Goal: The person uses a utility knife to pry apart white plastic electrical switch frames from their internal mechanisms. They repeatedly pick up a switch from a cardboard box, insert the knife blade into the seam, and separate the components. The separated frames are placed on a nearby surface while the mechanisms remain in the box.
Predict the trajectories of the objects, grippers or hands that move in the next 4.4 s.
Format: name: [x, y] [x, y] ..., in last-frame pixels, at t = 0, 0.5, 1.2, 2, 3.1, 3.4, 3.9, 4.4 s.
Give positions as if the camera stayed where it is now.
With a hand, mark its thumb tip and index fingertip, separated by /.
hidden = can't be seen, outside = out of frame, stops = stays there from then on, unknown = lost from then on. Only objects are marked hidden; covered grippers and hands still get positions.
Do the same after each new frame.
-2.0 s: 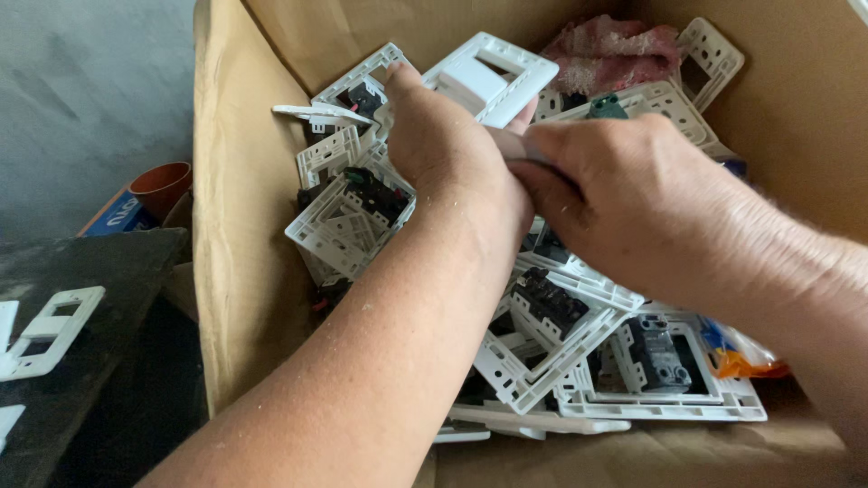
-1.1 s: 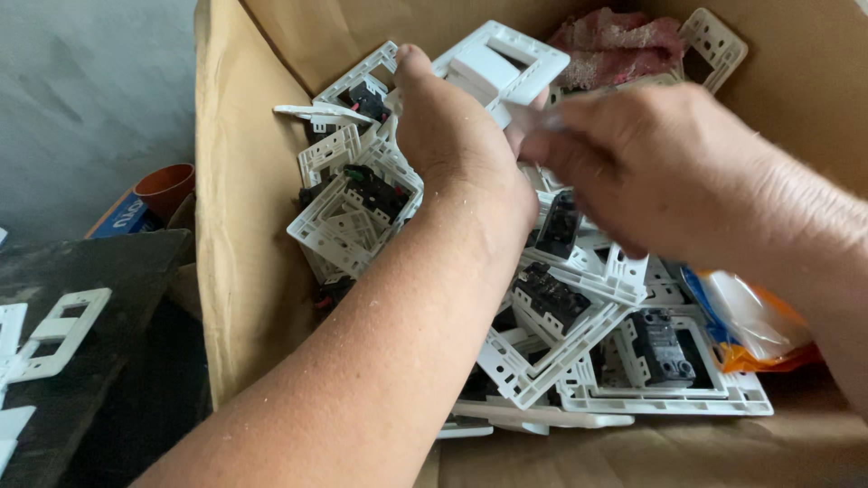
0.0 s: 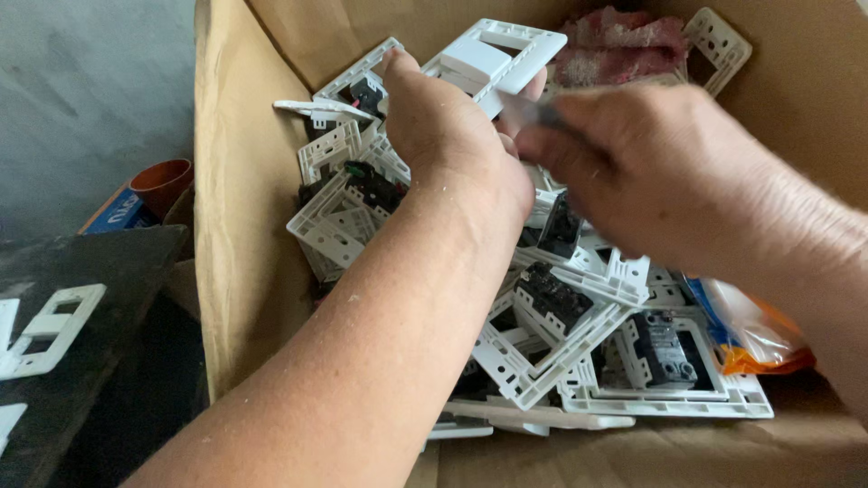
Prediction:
white plastic switch frame with rocker: [477, 64] [488, 47] [459, 50] [473, 61] [475, 56] [478, 55] [482, 69] [484, 59]
knife with orange handle: [542, 117] [595, 43] [511, 112] [515, 113] [521, 119] [545, 102] [533, 142] [567, 84]
left hand: [386, 54]/[449, 48] [389, 27]/[452, 31] [371, 3]/[439, 7] [397, 85]/[474, 68] [383, 18]/[460, 26] [372, 10]/[445, 15] [373, 46]/[455, 46] [369, 27]/[457, 41]
right hand: [535, 142]/[540, 149] [567, 61]/[587, 67] [521, 156]/[549, 157] [534, 144]/[550, 145] [502, 137]/[528, 146] [540, 137]/[580, 167] [530, 169]/[534, 171] [550, 119]/[594, 157]

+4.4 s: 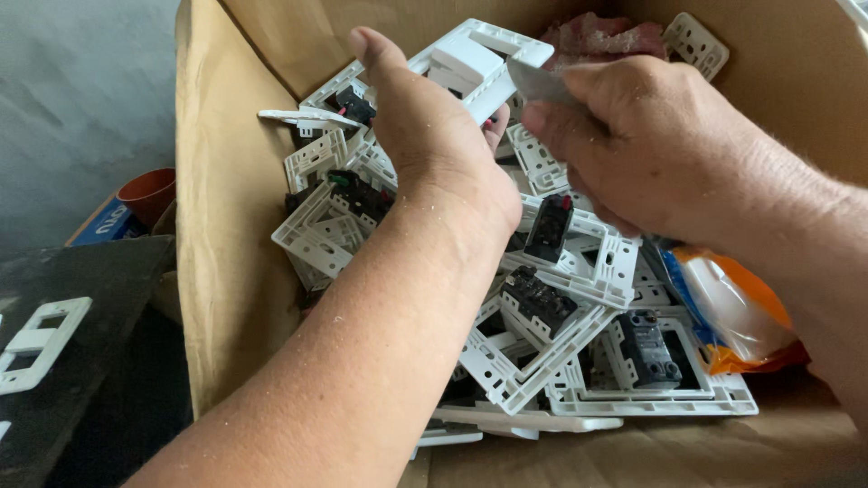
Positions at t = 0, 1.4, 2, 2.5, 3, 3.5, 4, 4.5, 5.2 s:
white plastic switch frame with rocker: [467, 64] [467, 53] [477, 71] [492, 38] [487, 38] [510, 35] [477, 51] [467, 37] [449, 60]
knife with orange handle: [548, 88] [546, 77] [525, 137] [569, 37] [554, 94] [547, 95] [606, 181] [520, 93] [499, 109]
left hand: [350, 36]/[440, 46] [363, 12]/[448, 5] [356, 23]/[448, 19] outside outside outside [381, 35]/[440, 42] [336, 11]/outside [324, 43]/[417, 41]
right hand: [533, 123]/[578, 159] [537, 129]/[571, 166] [496, 174]/[525, 186] [534, 87]/[586, 144] [517, 137]/[573, 168] [518, 125]/[569, 176] [552, 126]/[549, 167] [506, 122]/[550, 181] [511, 148]/[491, 119]

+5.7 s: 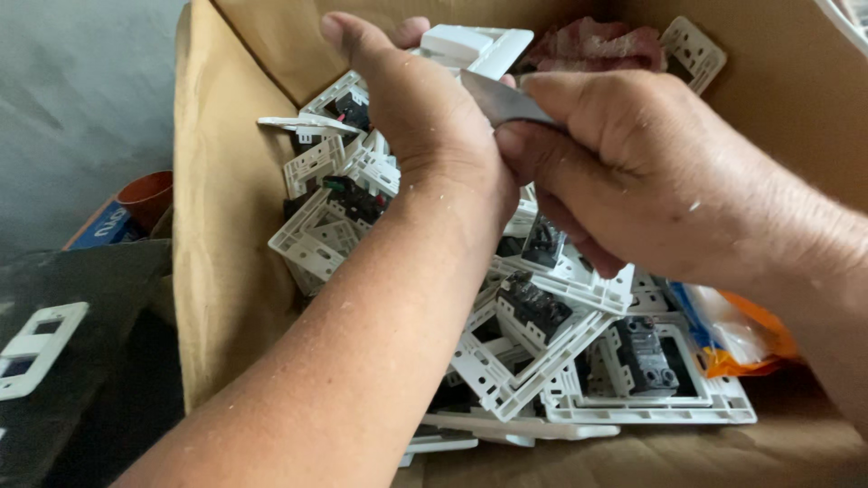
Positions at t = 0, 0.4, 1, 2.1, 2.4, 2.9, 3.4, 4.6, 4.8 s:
white plastic switch frame with rocker: [461, 49] [478, 36] [492, 44] [487, 53] [488, 41] [482, 33] [462, 33] [432, 29] [442, 31]
knife with orange handle: [515, 104] [575, 179] [578, 190] [578, 193] [624, 157] [648, 167] [595, 42] [599, 52] [739, 274]
left hand: [328, 34]/[431, 16] [337, 18]/outside [370, 14]/[459, 4] outside/[448, 15] [343, 22]/[444, 21] [367, 3]/outside outside outside unknown
right hand: [513, 139]/[515, 168] [494, 108]/[544, 180] [514, 130]/[551, 191] [514, 133]/[544, 198] [537, 63]/[529, 131] [588, 65]/[592, 124] [588, 75]/[615, 117] outside/[564, 67] [589, 12]/[581, 95]

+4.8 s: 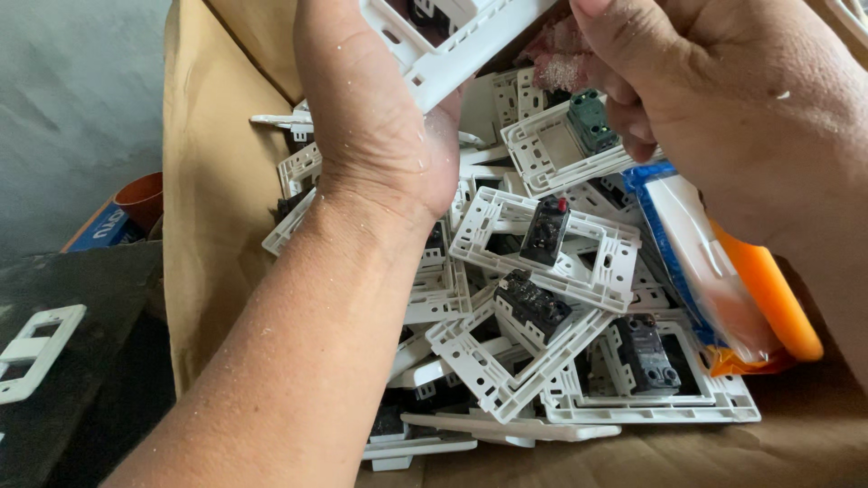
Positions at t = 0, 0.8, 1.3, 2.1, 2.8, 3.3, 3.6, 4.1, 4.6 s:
white plastic switch frame with rocker: [442, 21] [487, 31] [480, 35] [408, 17] [421, 32] [433, 32] [440, 40] [447, 37] [454, 39]
knife with orange handle: [759, 278] [769, 274] [775, 265] [664, 129] [495, 79] [493, 74] [501, 85] [503, 84] [507, 73]
right hand: outside/[589, 87] outside/[641, 53] [655, 25]/[665, 78] [601, 1]/[575, 50] [515, 98]/[535, 106] [485, 99]/[523, 124] [507, 115]/[546, 167] [501, 113]/[539, 162] [506, 109]/[546, 160]

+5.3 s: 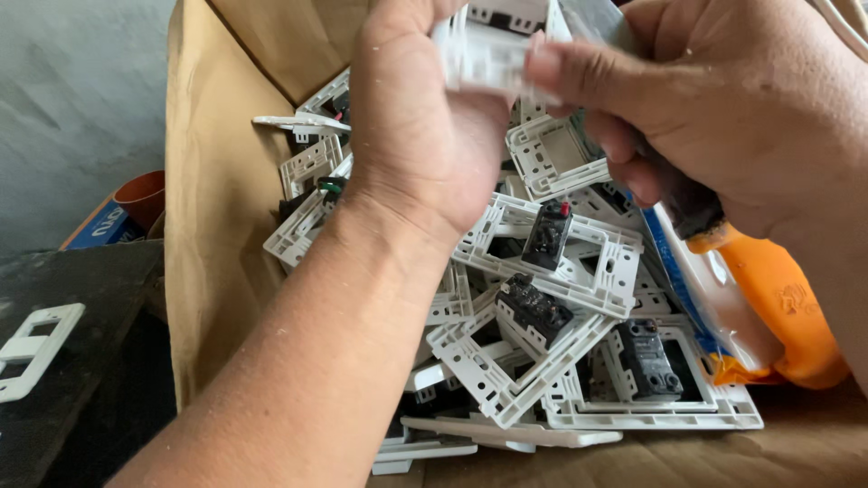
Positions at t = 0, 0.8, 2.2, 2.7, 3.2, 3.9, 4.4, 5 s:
white plastic switch frame with rocker: [495, 34] [465, 126] [568, 112] [594, 110] [578, 123] [457, 30] [457, 99] [504, 82]
knife with orange handle: [665, 176] [721, 162] [770, 271] [776, 266] [762, 214] [729, 187] [645, 216] [635, 222]
left hand: outside [487, 80]/[472, 76] [585, 34]/[563, 33] unknown
right hand: [561, 64]/[589, 120] [630, 57]/[648, 86] [665, 36]/[624, 81] [661, 37]/[637, 97] [654, 12]/[633, 94] [629, 27]/[618, 74] [564, 122]/[562, 139] [561, 125]/[550, 146]

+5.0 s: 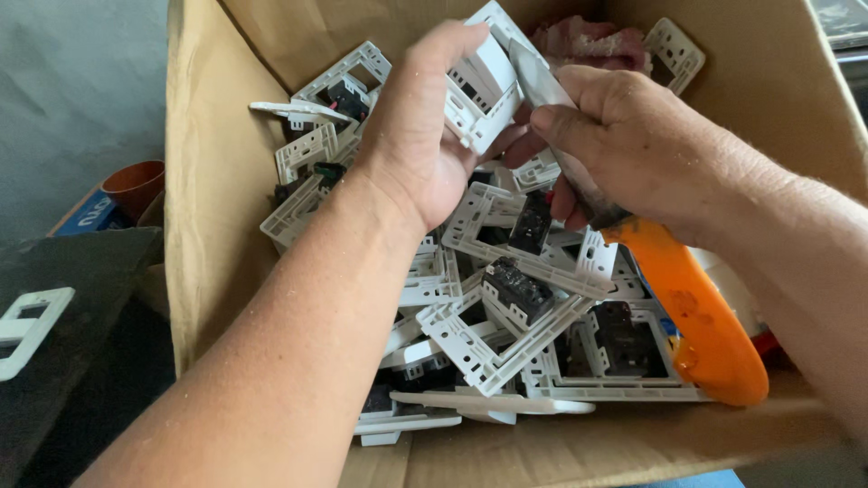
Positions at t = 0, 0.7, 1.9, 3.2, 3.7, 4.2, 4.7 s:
white plastic switch frame with rocker: [484, 75] [416, 87] [414, 94] [390, 60] [404, 63] [418, 65] [415, 68]
knife with orange handle: [605, 210] [527, 71] [510, 112] [475, 148] [512, 105] [523, 68] [502, 95]
left hand: [473, 37]/[500, 41] [310, 49]/[424, 62] [296, 50]/[422, 64] [270, 36]/[377, 50] [276, 45]/[385, 48] [286, 44]/[380, 49] [287, 57]/[401, 60]
right hand: [537, 117]/[527, 138] [544, 92]/[549, 93] [524, 143]/[554, 132] [520, 174]/[557, 180] [549, 134]/[568, 125] [578, 124]/[574, 114] [550, 142]/[557, 134]

